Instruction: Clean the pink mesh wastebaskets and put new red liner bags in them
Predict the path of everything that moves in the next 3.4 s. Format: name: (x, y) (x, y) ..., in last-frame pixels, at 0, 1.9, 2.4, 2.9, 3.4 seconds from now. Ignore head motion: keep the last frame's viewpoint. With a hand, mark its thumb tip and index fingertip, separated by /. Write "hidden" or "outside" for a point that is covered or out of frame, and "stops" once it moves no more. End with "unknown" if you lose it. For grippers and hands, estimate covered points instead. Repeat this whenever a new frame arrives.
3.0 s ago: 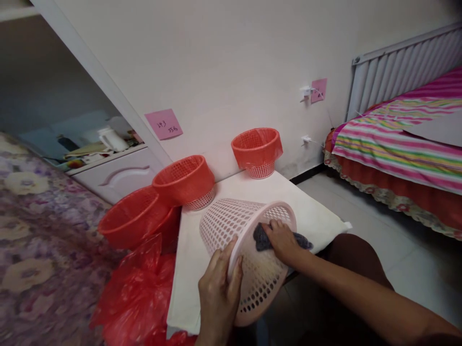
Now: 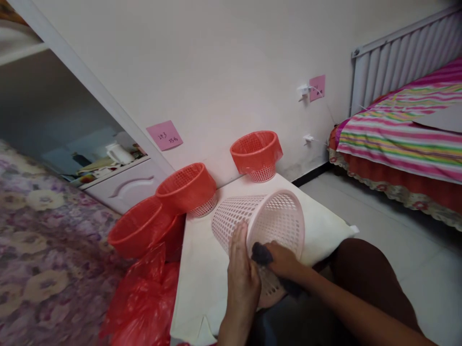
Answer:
pink mesh wastebasket: (260, 238) (251, 232) (252, 228) (254, 237) (263, 228)
dark gray cleaning cloth: (269, 261) hidden hidden (278, 228) (269, 253)
left hand: (244, 263)/(244, 227) (248, 248)/(251, 216) (249, 250)/(251, 214) (252, 238)/(254, 209) (256, 253)/(247, 228)

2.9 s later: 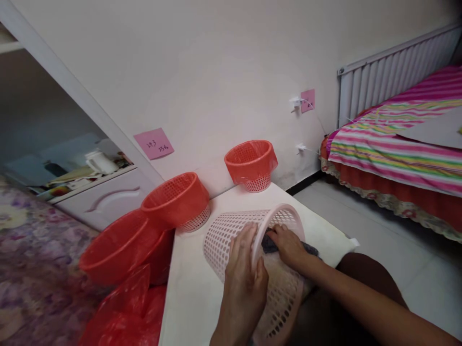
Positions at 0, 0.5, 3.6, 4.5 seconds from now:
pink mesh wastebasket: (256, 262) (264, 248) (260, 261) (258, 277)
dark gray cleaning cloth: (277, 244) (270, 274) (295, 253) outside
left hand: (254, 262)/(256, 229) (257, 278)/(247, 249) (261, 249)/(265, 219) (239, 301)/(247, 253)
right hand: (276, 243)/(266, 238) (262, 279)/(252, 267) (272, 249)/(266, 249) (248, 335)/(236, 314)

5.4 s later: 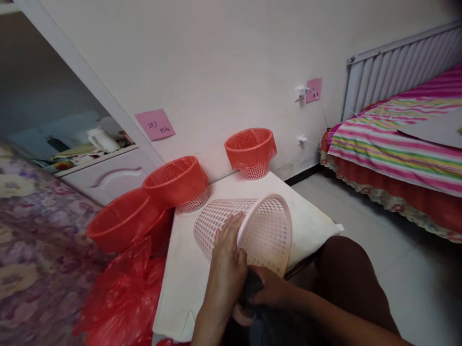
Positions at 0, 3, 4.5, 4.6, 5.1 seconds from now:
pink mesh wastebasket: (245, 243) (237, 249) (241, 250) (240, 250) (238, 253)
dark gray cleaning cloth: (258, 303) hidden (279, 272) (294, 238) (273, 212)
left hand: (236, 253)/(244, 216) (226, 274)/(233, 238) (233, 259)/(239, 222) (232, 261)/(239, 225) (231, 266)/(239, 230)

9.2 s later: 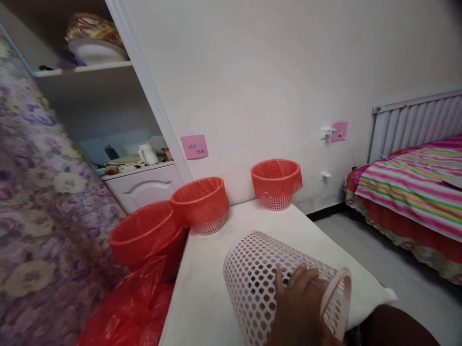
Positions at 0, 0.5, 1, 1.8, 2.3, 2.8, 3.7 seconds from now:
pink mesh wastebasket: (282, 291) (283, 299) (284, 308) (288, 305) (285, 289) (289, 290) (289, 307)
dark gray cleaning cloth: hidden hidden (302, 295) (318, 302) (330, 306) (308, 318) (338, 335)

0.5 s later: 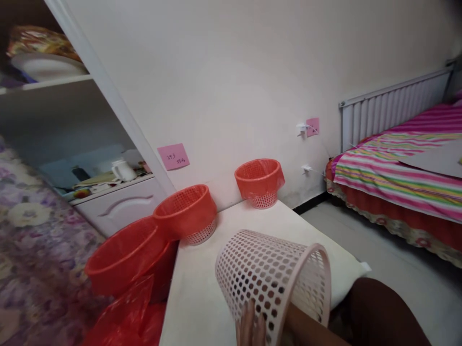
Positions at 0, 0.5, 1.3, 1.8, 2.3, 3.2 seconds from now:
pink mesh wastebasket: (267, 298) (267, 306) (270, 302) (268, 287) (272, 288) (272, 304)
dark gray cleaning cloth: hidden (290, 289) (306, 293) (317, 294) (281, 310) (325, 320)

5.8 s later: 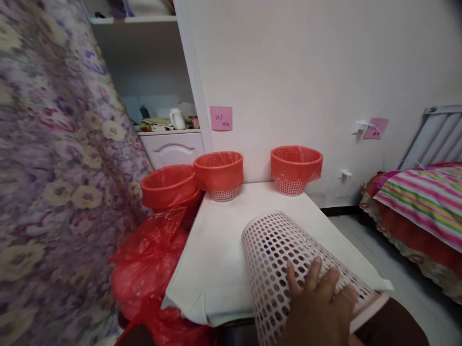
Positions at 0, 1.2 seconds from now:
pink mesh wastebasket: (303, 284) (292, 266)
left hand: (357, 313)/(362, 294) (268, 261)/(283, 226)

